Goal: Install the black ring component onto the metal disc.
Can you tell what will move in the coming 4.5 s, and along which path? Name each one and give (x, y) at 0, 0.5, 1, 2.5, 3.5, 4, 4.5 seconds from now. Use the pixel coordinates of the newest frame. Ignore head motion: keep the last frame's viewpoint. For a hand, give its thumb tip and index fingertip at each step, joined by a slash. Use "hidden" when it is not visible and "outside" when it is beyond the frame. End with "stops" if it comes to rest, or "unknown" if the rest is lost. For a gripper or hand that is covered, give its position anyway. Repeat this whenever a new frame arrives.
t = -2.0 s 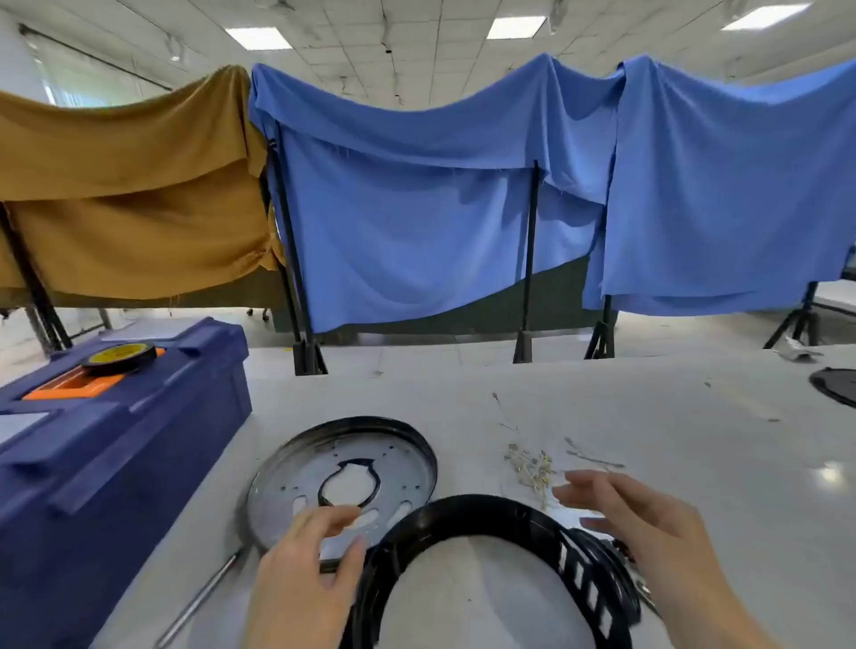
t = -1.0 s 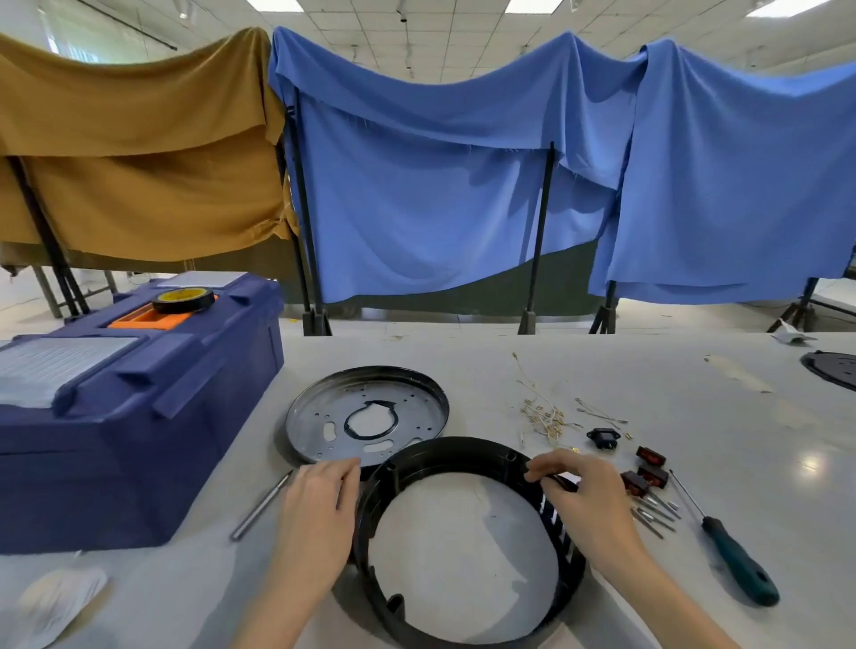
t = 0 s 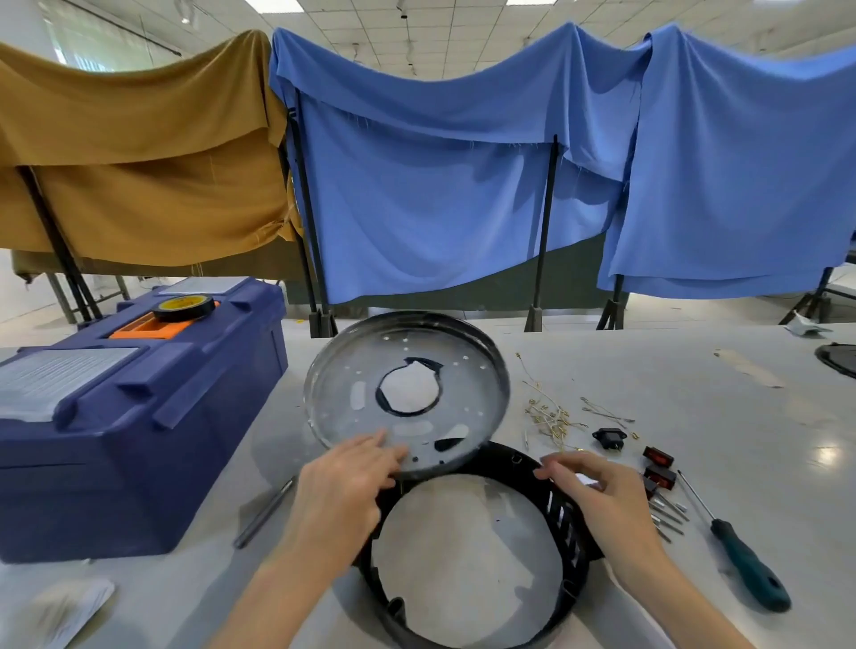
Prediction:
black plastic ring housing: (471, 549) (467, 575) stops
perforated metal disc: (407, 392) (474, 459) (470, 484) (453, 511) stops
small silver screw: hidden hidden hidden hidden hidden (641, 482) (541, 472)
left hand: (360, 493)/(397, 461) (446, 627)/(477, 599) outside/(535, 618) (530, 582)/(549, 533) (517, 533)/(532, 541) (518, 533)/(530, 540) (548, 479)/(570, 470)
right hand: (548, 464)/(538, 466) (585, 470)/(555, 441) (566, 456)/(549, 460) (542, 443)/(555, 489) (635, 511)/(631, 506) (637, 471)/(639, 480) (528, 476)/(522, 437)

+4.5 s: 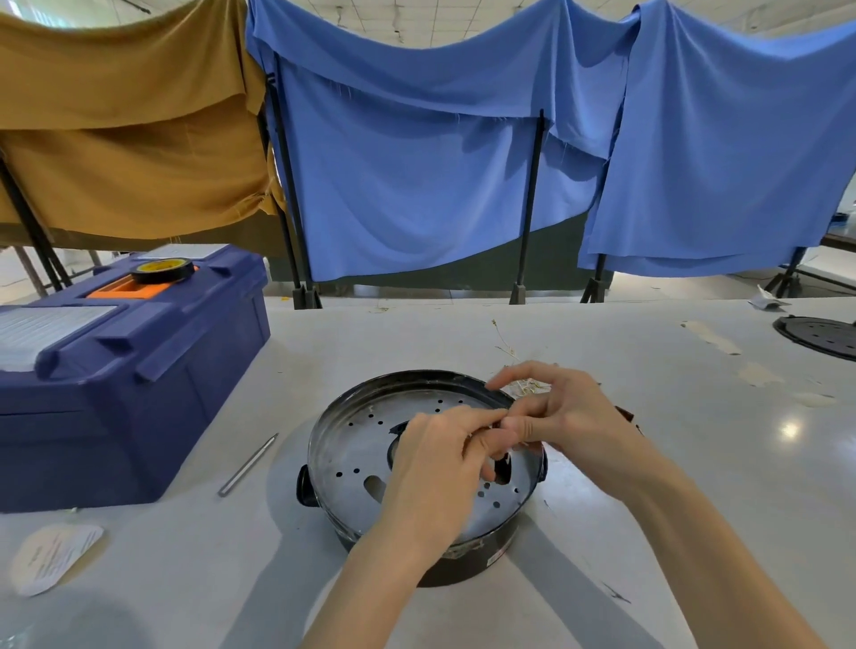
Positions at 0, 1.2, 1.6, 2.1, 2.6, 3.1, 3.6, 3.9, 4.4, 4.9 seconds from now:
left hand: (508, 423)/(528, 414) (493, 455)/(515, 458) (498, 446)/(510, 440) (492, 464)/(502, 467) (487, 457)/(507, 465) (490, 461)/(514, 473) (497, 493)/(517, 463) (495, 485)/(512, 485) (500, 486)/(511, 494) (508, 539)/(519, 471)
right hand: (491, 421)/(487, 388) (525, 435)/(506, 399) (510, 403)/(488, 387) (509, 411)/(496, 388) (513, 414)/(498, 392) (519, 419)/(505, 406) (526, 436)/(508, 411) (526, 435)/(503, 408) (521, 428)/(504, 400) (529, 426)/(511, 402)

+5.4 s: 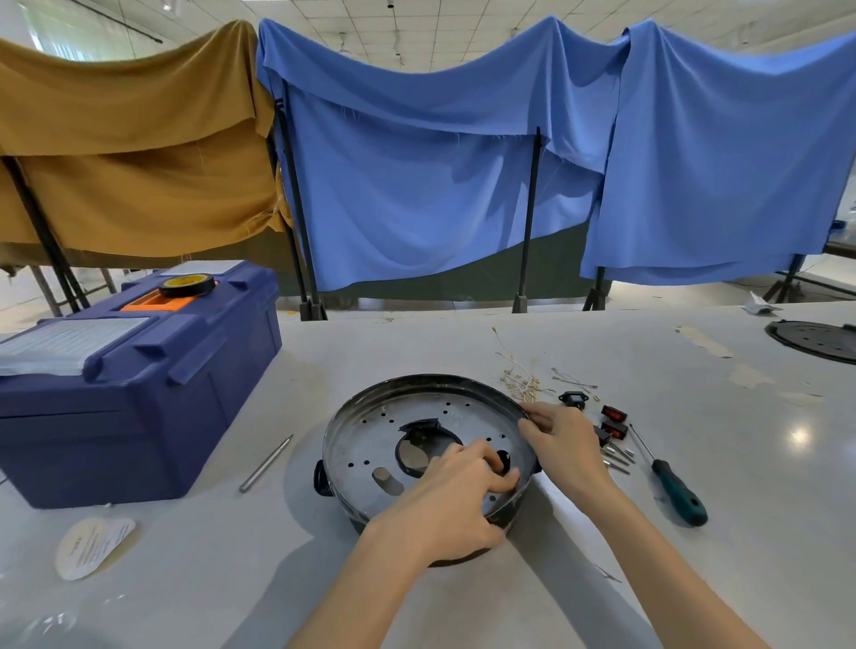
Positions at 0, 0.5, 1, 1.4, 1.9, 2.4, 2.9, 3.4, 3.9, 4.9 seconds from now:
black plastic ring housing: (429, 478) (429, 478) (429, 478) (429, 474) (430, 460) (431, 463) (434, 433) (436, 418) (428, 413) (408, 391)
perforated metal disc: (431, 452) (430, 454) (428, 452) (428, 450) (428, 438) (428, 438) (418, 392) (423, 376) (418, 367) (405, 339)
left hand: (504, 518)/(520, 460) (508, 520)/(513, 484) (513, 500)/(504, 477) (506, 504)/(493, 482) (489, 505)/(507, 459) (479, 520)/(494, 473) (471, 451)/(483, 432) (454, 434)/(464, 412) (460, 448)/(454, 406) (451, 409)/(436, 357)
right hand: (526, 421)/(516, 404) (524, 419)/(515, 405) (529, 415)/(519, 441) (517, 429)/(517, 450) (518, 425)/(523, 444) (516, 425)/(526, 450) (535, 375)/(525, 382) (494, 402)/(496, 402) (480, 390)/(481, 392) (463, 348)/(463, 353)

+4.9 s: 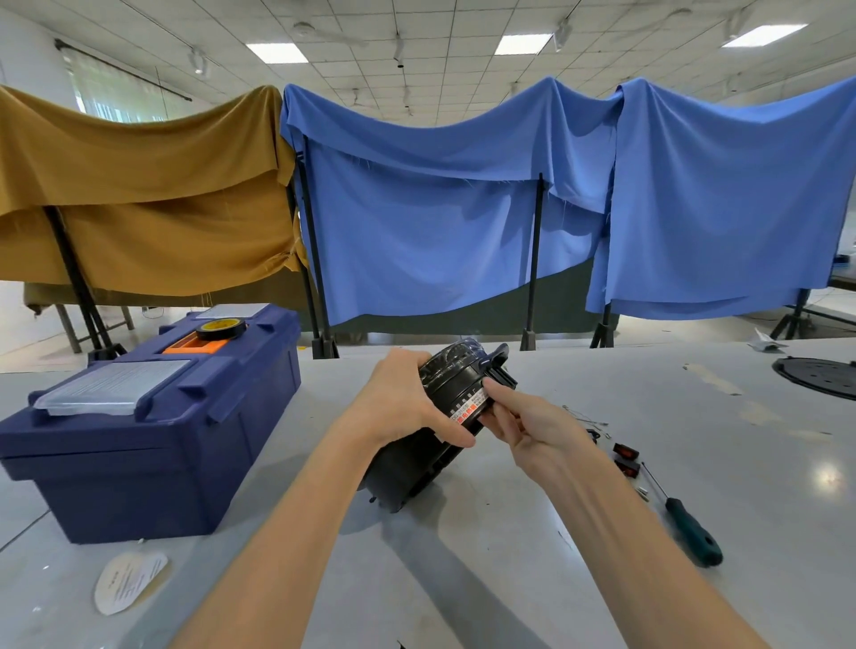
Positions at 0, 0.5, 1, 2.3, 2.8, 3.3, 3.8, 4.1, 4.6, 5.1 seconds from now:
black plastic ring housing: (431, 431) (440, 430) (441, 433) (423, 416) (421, 415) (421, 413) (425, 414) (426, 414) (431, 424) (411, 466)
perforated metal disc: (425, 381) (432, 383) (433, 386) (399, 370) (397, 368) (397, 368) (402, 366) (403, 366) (420, 378) (399, 433)
left hand: (470, 447)/(454, 398) (466, 446)/(451, 399) (468, 451)/(450, 403) (457, 405)/(426, 366) (457, 407)/(426, 369) (455, 410)/(427, 372) (466, 408)/(432, 373) (468, 404)/(432, 369) (469, 420)/(441, 389) (463, 484)/(453, 435)
right hand: (478, 389)/(478, 394) (528, 410)/(522, 418) (590, 497)/(592, 502) (459, 390)/(456, 394) (457, 384)/(458, 387) (443, 388)/(445, 389) (443, 399)/(450, 386) (458, 393)/(463, 386) (463, 427)/(464, 412) (482, 508)/(472, 491)

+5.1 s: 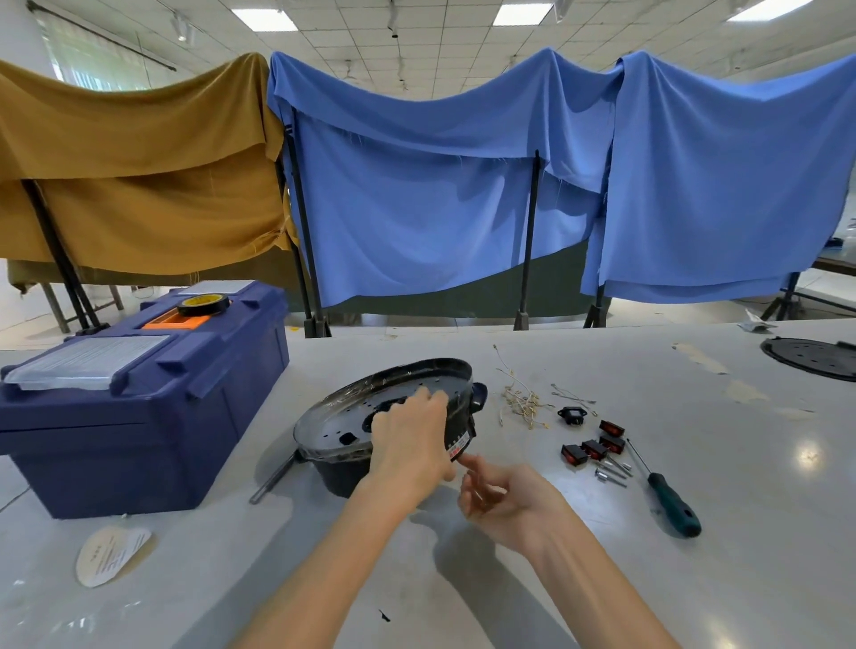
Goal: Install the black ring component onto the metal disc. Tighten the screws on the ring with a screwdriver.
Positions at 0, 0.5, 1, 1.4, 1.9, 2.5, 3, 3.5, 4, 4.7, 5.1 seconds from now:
black plastic ring housing: (396, 442) (396, 462) (391, 461) (391, 459) (389, 461) (390, 466) (429, 500) stops
perforated metal disc: (384, 409) (395, 434) (391, 438) (392, 438) (390, 440) (394, 441) (430, 475) stops
green-handled screwdriver: (663, 491) (663, 491) (663, 491) (663, 491) (663, 491) (663, 491) (663, 491) (663, 491) (616, 461) (546, 417) (529, 398)
left hand: (447, 460)/(438, 411) (432, 490)/(447, 452) (437, 492)/(444, 462) (452, 510)/(446, 467) (437, 464)/(448, 459) (443, 477)/(438, 430) (497, 508)/(478, 463) (504, 513)/(478, 470) (503, 518)/(477, 470) (500, 521)/(498, 464) (501, 526)/(499, 470)
right hand: (466, 482)/(455, 465) (478, 493)/(500, 490) (479, 476)/(501, 467) (507, 436)/(502, 438) (481, 415)/(484, 413) (472, 444)/(458, 419) (520, 469)/(486, 434) (574, 442)/(566, 446) (649, 496)/(644, 462) (536, 421)/(527, 405) (530, 387)/(538, 389)

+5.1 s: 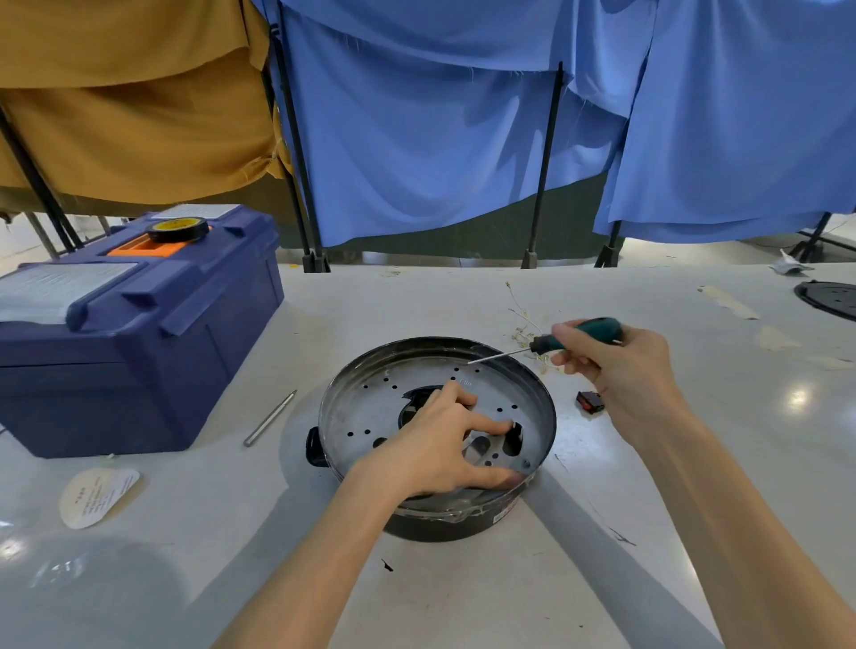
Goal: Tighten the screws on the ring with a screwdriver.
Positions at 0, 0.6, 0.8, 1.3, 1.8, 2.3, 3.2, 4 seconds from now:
green-handled screwdriver: (555, 341) (573, 371) (571, 373) (548, 372) stops
left hand: (514, 476)/(513, 416) (515, 476)/(511, 416) (518, 476)/(514, 417) (520, 477)/(527, 408) (519, 475)/(533, 406) (514, 476)/(531, 409) (528, 432)/(541, 410) (537, 377)/(555, 374)
right hand: (556, 329)/(563, 331) (565, 333)/(577, 335) (559, 336)/(574, 337) (524, 354)/(543, 304) (532, 345)/(534, 310) (527, 341)/(533, 310) (556, 337)/(537, 313) (529, 341)/(538, 300)

